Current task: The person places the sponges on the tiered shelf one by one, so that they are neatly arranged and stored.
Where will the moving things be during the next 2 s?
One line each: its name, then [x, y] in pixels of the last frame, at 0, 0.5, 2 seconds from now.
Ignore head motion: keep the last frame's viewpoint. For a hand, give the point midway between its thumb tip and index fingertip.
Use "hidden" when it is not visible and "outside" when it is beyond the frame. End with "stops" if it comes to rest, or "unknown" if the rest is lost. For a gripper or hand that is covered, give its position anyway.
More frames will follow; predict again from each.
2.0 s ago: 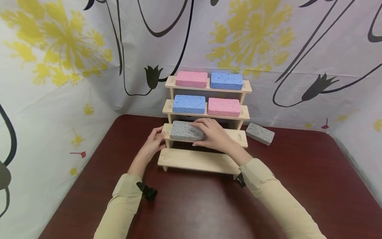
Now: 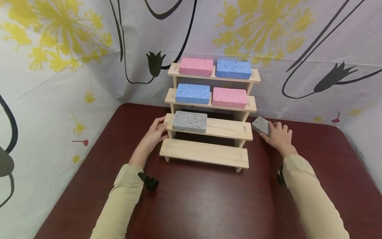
gray speckled sponge: [264, 127] [266, 135] [251, 129]
right hand: [269, 128] [271, 134] [256, 129]

